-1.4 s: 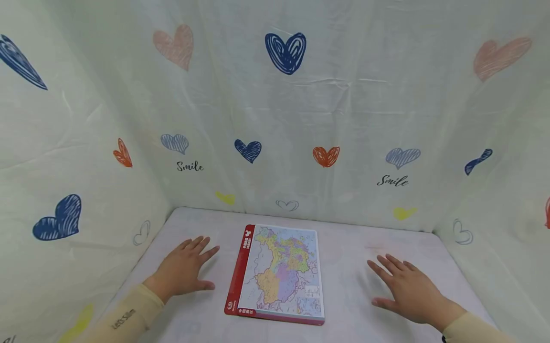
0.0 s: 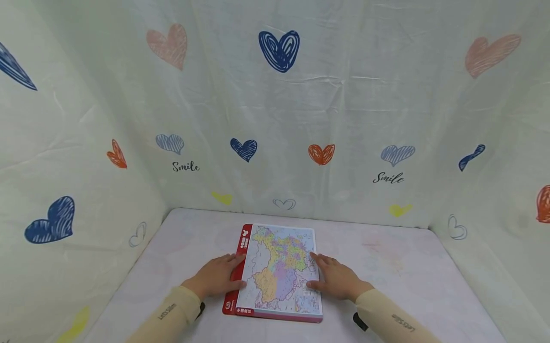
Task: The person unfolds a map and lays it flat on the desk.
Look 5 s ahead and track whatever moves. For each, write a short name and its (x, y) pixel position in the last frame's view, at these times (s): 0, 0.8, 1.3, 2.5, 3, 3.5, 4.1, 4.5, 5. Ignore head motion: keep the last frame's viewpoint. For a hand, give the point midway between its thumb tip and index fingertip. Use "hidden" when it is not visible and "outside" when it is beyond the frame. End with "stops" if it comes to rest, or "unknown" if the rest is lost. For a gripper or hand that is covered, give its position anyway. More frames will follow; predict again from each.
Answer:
foldable map with red border: (275, 271) (275, 270) (275, 268) (276, 268) (278, 266) (280, 264) (279, 264) (279, 265) (283, 262)
left hand: (240, 275) (238, 270) (236, 267) (235, 268) (232, 268) (229, 268) (222, 268) (218, 269) (211, 268)
right hand: (307, 271) (305, 273) (308, 268) (309, 268) (315, 267) (321, 263) (327, 262) (332, 262) (341, 262)

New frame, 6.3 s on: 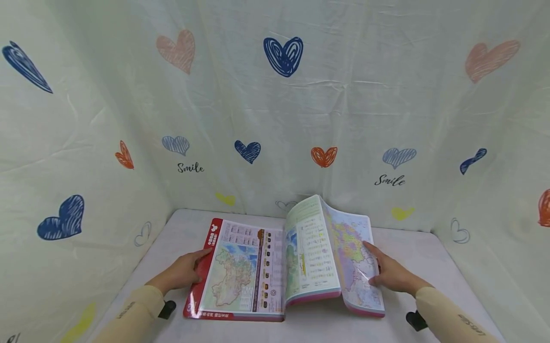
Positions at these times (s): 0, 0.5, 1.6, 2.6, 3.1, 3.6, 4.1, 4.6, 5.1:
foldable map with red border: (299, 260) (302, 261) (304, 265) (304, 272) stops
left hand: (201, 268) (198, 269) (191, 270) (185, 271) stops
right hand: (366, 265) (374, 266) (394, 271) (408, 278) (411, 278) (410, 279) (410, 279) (411, 281) (415, 282)

